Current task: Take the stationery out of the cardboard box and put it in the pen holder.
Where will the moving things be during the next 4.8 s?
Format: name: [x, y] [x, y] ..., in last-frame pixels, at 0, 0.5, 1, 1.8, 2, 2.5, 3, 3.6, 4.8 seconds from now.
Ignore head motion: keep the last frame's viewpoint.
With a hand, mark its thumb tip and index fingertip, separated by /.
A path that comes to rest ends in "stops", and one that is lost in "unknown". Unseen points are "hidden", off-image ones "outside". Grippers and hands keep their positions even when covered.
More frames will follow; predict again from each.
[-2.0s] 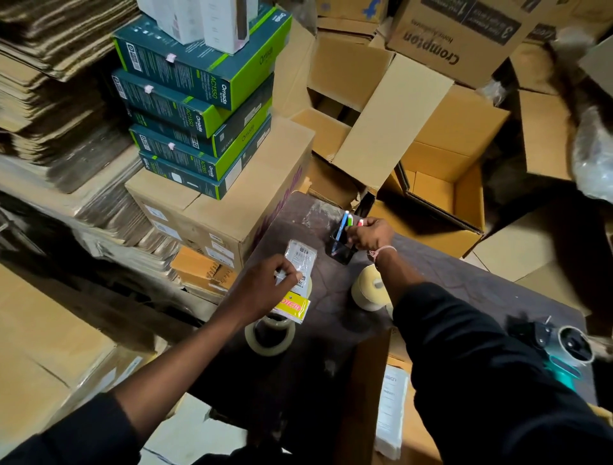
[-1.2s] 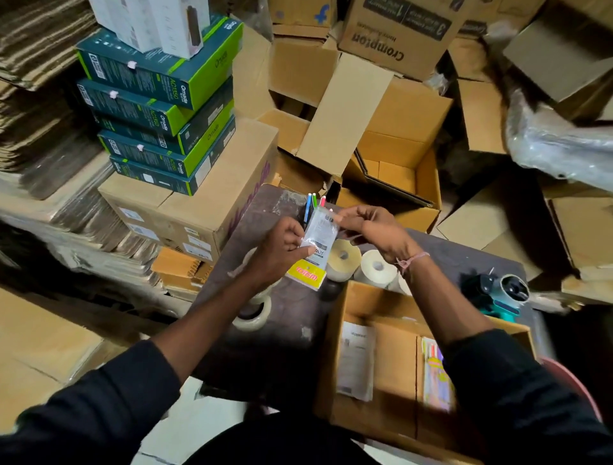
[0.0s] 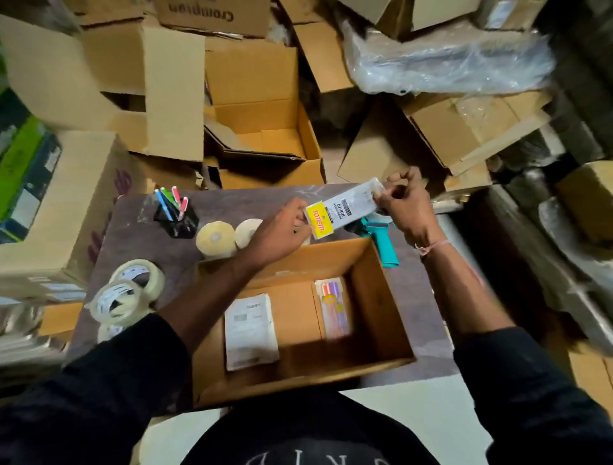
clear pen packet with yellow header: [345, 208] [452, 287] [452, 287] hidden hidden hidden hidden hidden hidden
clear pen packet with yellow header: [333, 308] [333, 308] [333, 308] [325, 290] [321, 303] [319, 309] [278, 280] [229, 254] [192, 248]
bunch of orange and purple pens: [333, 304] [333, 304] [333, 304] [329, 307] [328, 308] [324, 310] [292, 277] [243, 247] [207, 241]
left hand: [313, 228]/[309, 211] [350, 249]/[352, 241] [352, 252]/[352, 246] [319, 250]/[316, 247] [309, 255]/[307, 258] [284, 284]/[294, 272] [252, 290]/[252, 280] [209, 270]/[212, 259] [169, 244]/[174, 248]

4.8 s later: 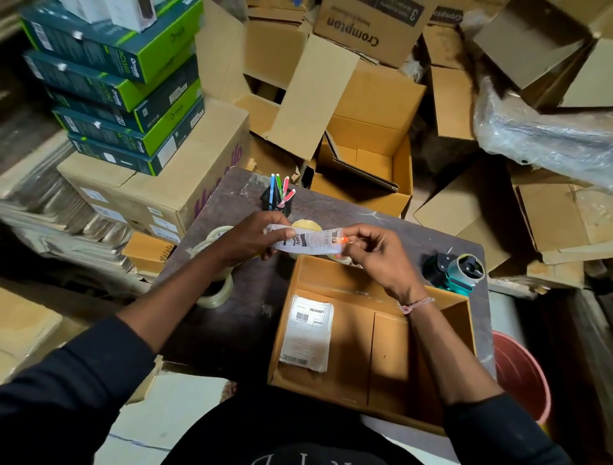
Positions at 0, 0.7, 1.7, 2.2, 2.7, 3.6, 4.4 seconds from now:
clear pen packet with yellow header: [305, 241] [271, 242] [246, 215] [239, 214] [215, 203] [220, 217] [221, 221]
bunch of orange and purple pens: [318, 240] [282, 241] [274, 212] [264, 216] [288, 201] [314, 168] [277, 164]
left hand: [293, 230]/[291, 235] [258, 231]/[259, 233] [236, 213]/[233, 206] [232, 210]/[230, 202] [206, 199]/[208, 198] [208, 214]/[209, 215] [210, 216]/[207, 217]
right hand: [344, 246]/[337, 237] [311, 235]/[310, 228] [300, 217]/[300, 206] [280, 224]/[279, 207] [305, 215]/[307, 210] [308, 170]/[303, 175] [273, 171]/[272, 174]

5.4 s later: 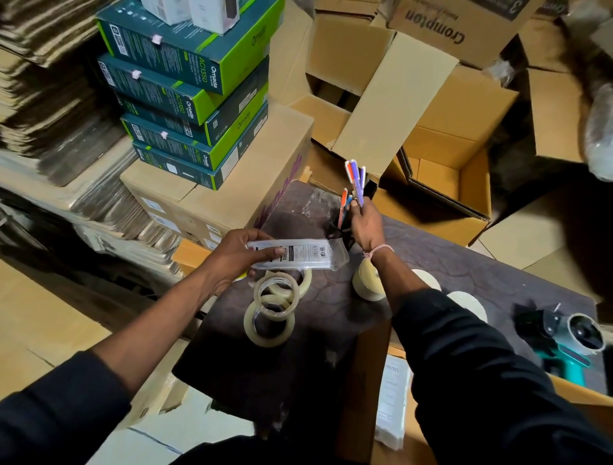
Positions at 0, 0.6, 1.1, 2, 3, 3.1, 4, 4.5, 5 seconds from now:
clear pen packet with yellow header: [292, 254] [293, 256] [292, 257] [296, 255] [293, 256] [293, 256] [321, 251] [375, 260] [477, 298]
bunch of orange and purple pens: [355, 186] [356, 187] [348, 194] [360, 195] [354, 206] [346, 206] [347, 211] stops
left hand: [284, 250]/[278, 246] [284, 253]/[278, 250] [285, 255]/[277, 251] [289, 253]/[282, 248] [285, 254]/[279, 251] [284, 254]/[278, 251] [303, 249]/[302, 245] [359, 264]/[359, 256] [459, 293]/[450, 283]
right hand: [356, 202]/[353, 206] [352, 199]/[353, 203] [347, 211]/[346, 220] [366, 186]/[361, 202] [351, 221]/[355, 220] [353, 224]/[351, 220] [383, 215]/[380, 223] [455, 265]/[447, 262] [558, 314]/[554, 307]

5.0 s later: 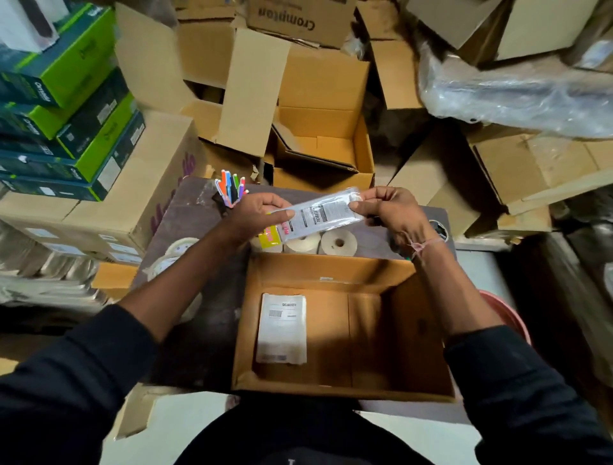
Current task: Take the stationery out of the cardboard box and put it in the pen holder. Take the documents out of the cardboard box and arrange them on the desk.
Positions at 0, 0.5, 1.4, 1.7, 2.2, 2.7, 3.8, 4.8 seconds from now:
clear pen packet with yellow header: [308, 218] [458, 223] [485, 337] [485, 337] hidden hidden hidden hidden
stack of white printed documents: [282, 329] [282, 329] [282, 329] [282, 329] [282, 329] [282, 329] [315, 301] [265, 236]
left hand: [289, 216]/[287, 212] [395, 256]/[393, 242] [432, 271]/[422, 270] [406, 269]/[403, 268] [330, 264]/[334, 260] [293, 264]/[291, 257] [291, 230]/[300, 248] [239, 231]/[237, 231]
right hand: [352, 208]/[357, 207] [500, 227]/[517, 218] [515, 316]/[506, 304] [481, 282]/[478, 272] [338, 305]/[342, 313] [287, 328]/[293, 321] [330, 296]/[331, 293] [279, 241]/[289, 227]

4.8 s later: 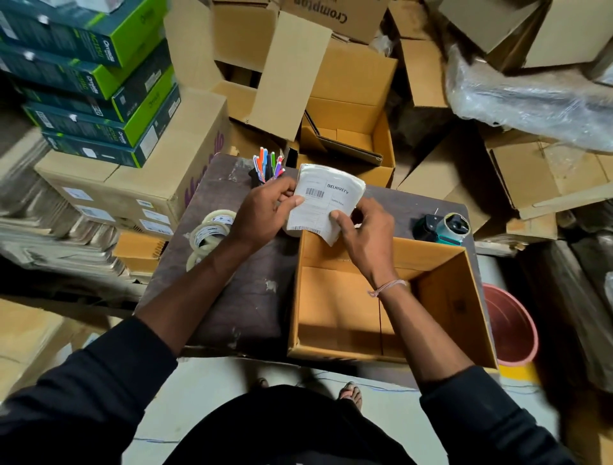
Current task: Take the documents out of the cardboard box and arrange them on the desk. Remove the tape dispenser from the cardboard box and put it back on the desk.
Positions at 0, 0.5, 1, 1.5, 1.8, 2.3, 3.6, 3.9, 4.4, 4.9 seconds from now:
stack of white printed documents: [324, 202] [313, 198] [239, 231] [192, 240] [196, 241] [216, 234] [185, 276] [190, 311] [193, 314] [191, 318]
left hand: [299, 196]/[296, 196] [288, 195]/[284, 197] [214, 225]/[212, 219] [184, 251]/[184, 235] [194, 250]/[182, 235] [201, 233]/[200, 221] [162, 259]/[156, 252] [165, 315]/[161, 314] [175, 317]/[159, 316] [191, 267]/[189, 262]
right hand: [337, 207]/[345, 196] [327, 202]/[334, 194] [273, 239]/[281, 235] [225, 241]/[226, 254] [231, 240]/[230, 235] [250, 233]/[252, 220] [209, 272]/[215, 264] [219, 303]/[224, 300] [214, 294]/[227, 288] [237, 253]/[237, 249]

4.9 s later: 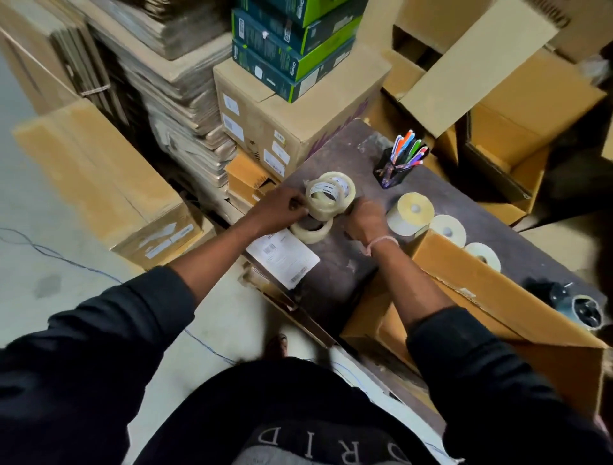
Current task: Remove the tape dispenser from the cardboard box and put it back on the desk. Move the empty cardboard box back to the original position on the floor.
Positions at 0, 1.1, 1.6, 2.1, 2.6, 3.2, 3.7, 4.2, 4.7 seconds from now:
used-up tape roll core: [586, 313] [586, 313] [595, 311] [591, 308] [599, 312] outside [607, 432] hidden hidden
open brown cardboard box without flaps: [474, 336] [474, 336] [474, 336] [474, 336] [474, 336] [474, 336] [474, 336] [474, 336] [473, 351]
left hand: [306, 212]/[304, 207] [590, 294]/[593, 284] [567, 312]/[565, 277] [566, 317]/[554, 292] [566, 318]/[555, 293] [594, 329]/[606, 305] outside outside/[610, 354] [546, 341]/[542, 321]
right hand: [348, 220]/[348, 217] outside [584, 313]/[612, 305] [578, 316]/[598, 300] [586, 324]/[605, 302] outside outside/[608, 447] outside [581, 389]/[585, 386]

